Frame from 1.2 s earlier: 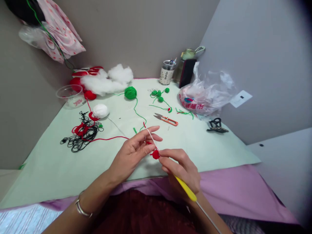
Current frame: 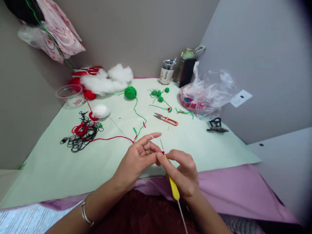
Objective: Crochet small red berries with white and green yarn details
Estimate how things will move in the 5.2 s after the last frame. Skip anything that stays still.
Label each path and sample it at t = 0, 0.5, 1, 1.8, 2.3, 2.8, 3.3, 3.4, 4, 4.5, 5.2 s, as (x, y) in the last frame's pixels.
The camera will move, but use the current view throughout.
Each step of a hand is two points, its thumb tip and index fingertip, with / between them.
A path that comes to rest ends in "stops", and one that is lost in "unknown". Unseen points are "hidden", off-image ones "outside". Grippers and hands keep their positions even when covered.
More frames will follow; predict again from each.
yellow-handled crochet hook: (174, 188) (192, 157) (193, 146) (196, 146) (198, 162) (171, 183) (186, 162) (172, 177) (188, 150) (188, 159) (186, 151)
red and white crochet berry: (161, 155) (160, 155) (156, 152) (157, 153) (159, 153) (159, 150) (160, 151) (157, 150) (158, 150) (162, 151) (161, 148)
left hand: (165, 153)/(162, 135) (163, 150)/(162, 136) (160, 145)/(161, 136) (159, 149)/(162, 139) (161, 151)/(162, 139) (161, 148)/(161, 135) (163, 150)/(161, 135) (161, 148)/(162, 136) (161, 150)/(159, 136) (165, 151)/(161, 135) (162, 145)/(157, 133)
right hand: (165, 162)/(154, 155) (172, 149)/(164, 150) (175, 143)/(167, 144) (179, 146)/(170, 149) (173, 155)/(164, 155) (161, 159)/(154, 153) (163, 152)/(157, 148) (162, 154)/(155, 149) (169, 146)/(163, 148) (167, 149)/(161, 149) (167, 144)/(161, 145)

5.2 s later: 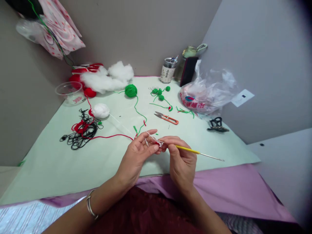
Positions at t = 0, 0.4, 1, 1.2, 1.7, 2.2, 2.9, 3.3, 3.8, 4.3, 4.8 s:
yellow-handled crochet hook: (187, 150) (181, 151) (175, 165) (180, 156) (181, 153) (187, 141) (166, 178) (187, 152) (187, 146) (192, 144) (188, 168)
red and white crochet berry: (161, 146) (158, 146) (156, 143) (157, 144) (156, 143) (156, 145) stops
right hand: (168, 143)/(162, 143) (159, 144)/(160, 144) (160, 149)/(157, 147) (159, 145)/(160, 145) (162, 144)/(161, 142) (174, 139)/(166, 141) (157, 156)/(150, 150) (167, 144)/(159, 145) (170, 141)/(162, 142) (176, 142)/(165, 143) (166, 150)/(157, 146)

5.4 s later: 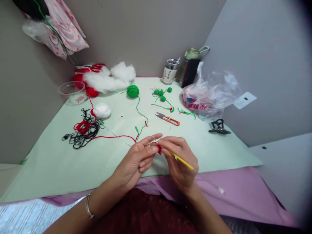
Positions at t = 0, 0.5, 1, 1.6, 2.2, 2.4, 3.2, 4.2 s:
yellow-handled crochet hook: (183, 162) (190, 156) (190, 160) (191, 165) (179, 175) (191, 148) (173, 150) (130, 132)
red and white crochet berry: (159, 149) (155, 147) (157, 147) (154, 148) (157, 152) (155, 148) (149, 151) (121, 118)
left hand: (163, 147)/(162, 136) (160, 143)/(154, 129) (159, 143)/(156, 132) (158, 145)/(152, 128) (160, 144)/(158, 132) (160, 144)/(157, 130) (151, 140)/(148, 143) (123, 118)/(123, 121)
right hand: (163, 149)/(156, 144) (169, 148)/(162, 145) (170, 149)/(161, 147) (170, 155)/(160, 153) (165, 153)/(157, 148) (172, 144)/(163, 144) (154, 145)/(148, 143) (133, 106)/(136, 115)

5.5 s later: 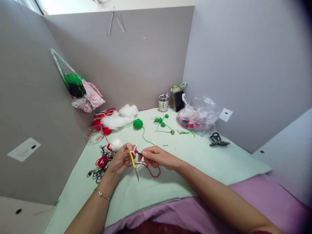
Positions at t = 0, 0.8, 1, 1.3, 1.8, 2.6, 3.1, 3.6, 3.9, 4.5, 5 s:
yellow-handled crochet hook: (133, 161) (134, 161) (134, 161) (140, 159) (140, 164) (140, 169) (159, 161) (170, 157) (170, 154) (176, 158) (177, 156)
red and white crochet berry: (134, 153) (135, 153) (135, 153) (136, 152) (136, 153) (137, 156) (148, 157) (155, 160) (157, 162) (156, 164) (158, 168)
orange thread snips: (140, 154) (141, 153) (141, 151) (141, 149) (141, 151) (143, 150) (171, 145) stops
left hand: (133, 149)/(128, 152) (134, 151)/(130, 152) (134, 150)/(130, 152) (135, 149)/(132, 151) (136, 150)/(132, 153) (138, 152)/(134, 155) (148, 151)/(147, 153) (157, 159)/(155, 151) (159, 160)/(158, 151) (159, 163)/(154, 148) (161, 166)/(157, 153)
right hand: (141, 152)/(148, 163) (141, 153)/(142, 163) (143, 150)/(143, 159) (144, 149)/(143, 158) (143, 151)/(143, 159) (146, 146)/(147, 157) (151, 160)/(146, 151) (156, 158)/(156, 156) (158, 158)/(159, 158) (161, 159)/(157, 160) (164, 160)/(161, 167)

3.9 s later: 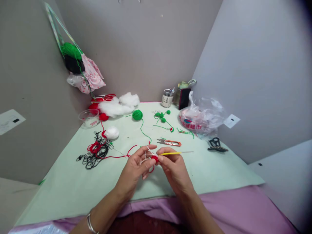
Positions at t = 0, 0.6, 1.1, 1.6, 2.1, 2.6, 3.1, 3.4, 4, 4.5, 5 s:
yellow-handled crochet hook: (171, 153) (177, 159) (180, 157) (177, 166) (177, 158) (183, 165) (183, 168) (180, 165) (165, 189) (180, 159) (176, 185)
red and white crochet berry: (155, 159) (154, 162) (155, 166) (154, 168) (154, 166) (150, 167) (149, 164) (150, 166) (149, 166) (153, 165) (151, 166)
left hand: (158, 158)/(157, 148) (158, 161)/(153, 143) (159, 165)/(155, 150) (158, 169)/(155, 153) (157, 166)/(155, 153) (153, 165)/(153, 155) (153, 163)/(152, 151) (154, 164)/(152, 154) (155, 162)/(155, 154) (157, 163)/(155, 155) (156, 166)/(153, 153)
right hand: (156, 156)/(157, 155) (160, 157)/(155, 157) (164, 159)/(159, 165) (160, 163)/(156, 163) (167, 158)/(161, 160) (169, 165)/(160, 167) (165, 165)/(157, 166) (165, 163)/(157, 164) (159, 168)/(150, 165) (166, 159)/(159, 160) (160, 172)/(151, 167)

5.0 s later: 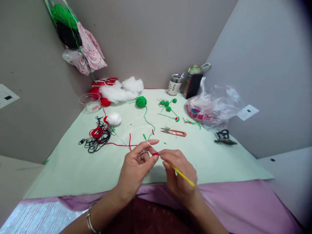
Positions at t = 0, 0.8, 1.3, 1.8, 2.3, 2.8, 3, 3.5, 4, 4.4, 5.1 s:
yellow-handled crochet hook: (184, 177) (195, 156) (183, 172) (190, 156) (189, 153) (190, 154) (190, 160) (196, 157) (196, 158) (176, 180) (194, 154)
red and white crochet berry: (156, 155) (155, 154) (159, 157) (158, 156) (160, 159) (163, 159) (163, 159) (157, 157) (156, 154) (156, 156) (157, 157)
right hand: (166, 161)/(156, 156) (177, 152)/(169, 154) (168, 156)/(160, 153) (171, 151)/(165, 152) (173, 151)/(167, 152) (172, 152)/(165, 153) (170, 155)/(166, 154) (176, 155)/(169, 156) (172, 155)/(165, 155) (165, 159)/(158, 155) (176, 152)/(168, 153)

